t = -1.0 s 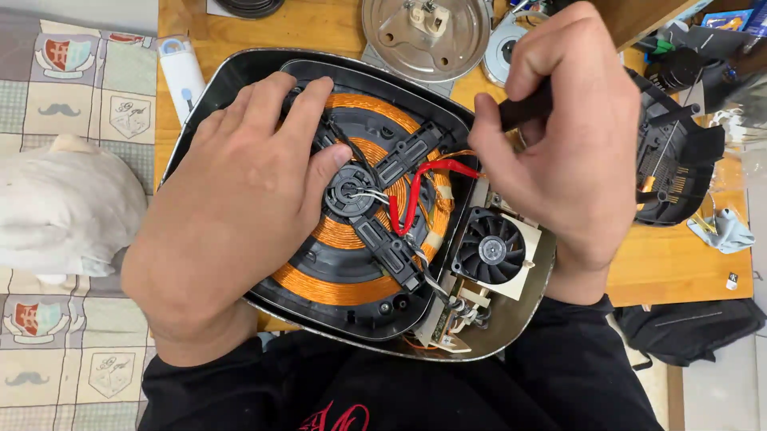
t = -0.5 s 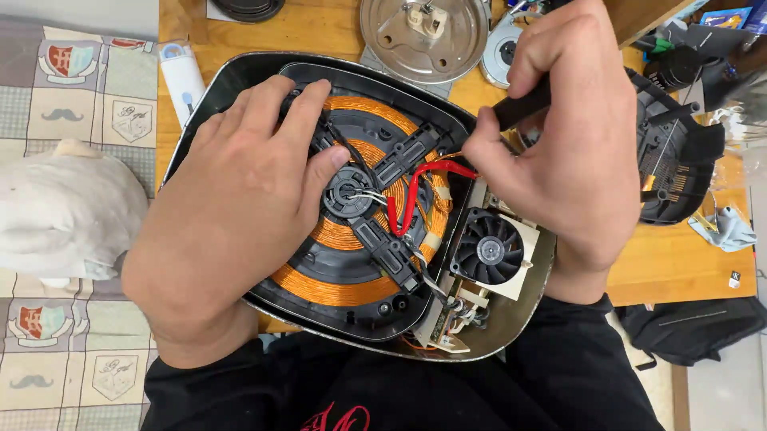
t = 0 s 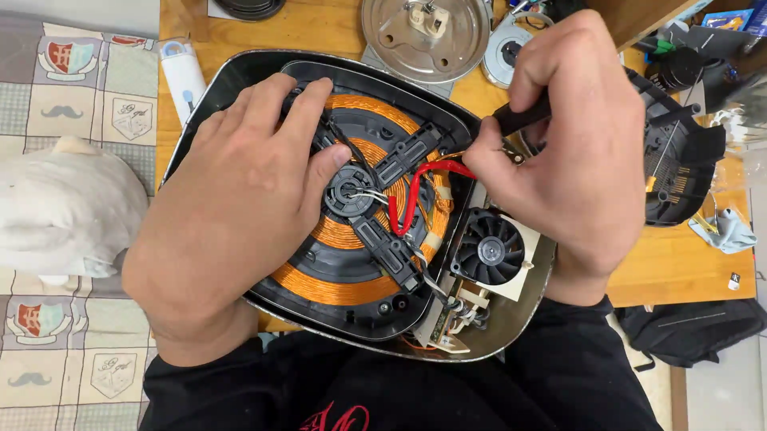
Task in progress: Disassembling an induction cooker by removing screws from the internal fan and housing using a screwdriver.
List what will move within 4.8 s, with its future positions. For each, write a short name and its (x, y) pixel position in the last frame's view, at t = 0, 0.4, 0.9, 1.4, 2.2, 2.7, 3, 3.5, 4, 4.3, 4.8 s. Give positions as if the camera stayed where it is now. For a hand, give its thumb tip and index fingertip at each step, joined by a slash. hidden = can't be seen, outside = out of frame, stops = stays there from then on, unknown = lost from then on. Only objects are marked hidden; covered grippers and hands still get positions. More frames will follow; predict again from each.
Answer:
right hand: (496, 116)/(532, 100) (493, 118)/(529, 97) (486, 98)/(534, 100) (494, 114)/(531, 94) (488, 104)/(531, 82) (487, 119)/(530, 87) (492, 113)/(530, 90) (493, 121)/(532, 88) (490, 114)/(534, 97) (492, 119)/(537, 89) (495, 121)/(537, 88)

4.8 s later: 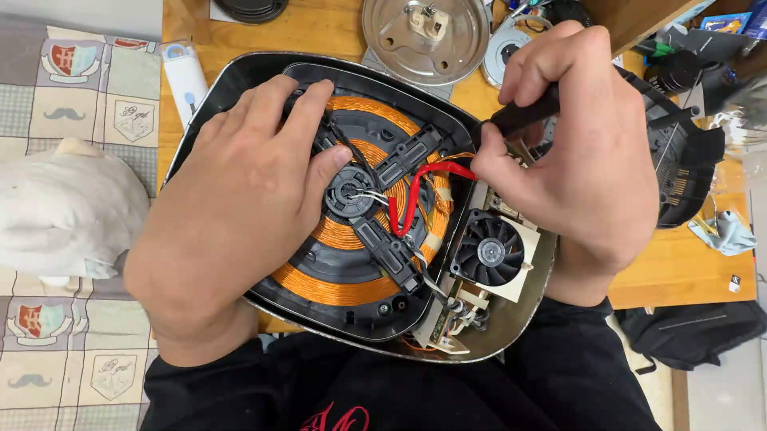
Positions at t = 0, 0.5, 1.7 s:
black-handled screwdriver: (519, 115) (521, 116) (505, 86)
right hand: (495, 123)/(536, 90) (491, 122)/(539, 93) (475, 82)/(487, 69)

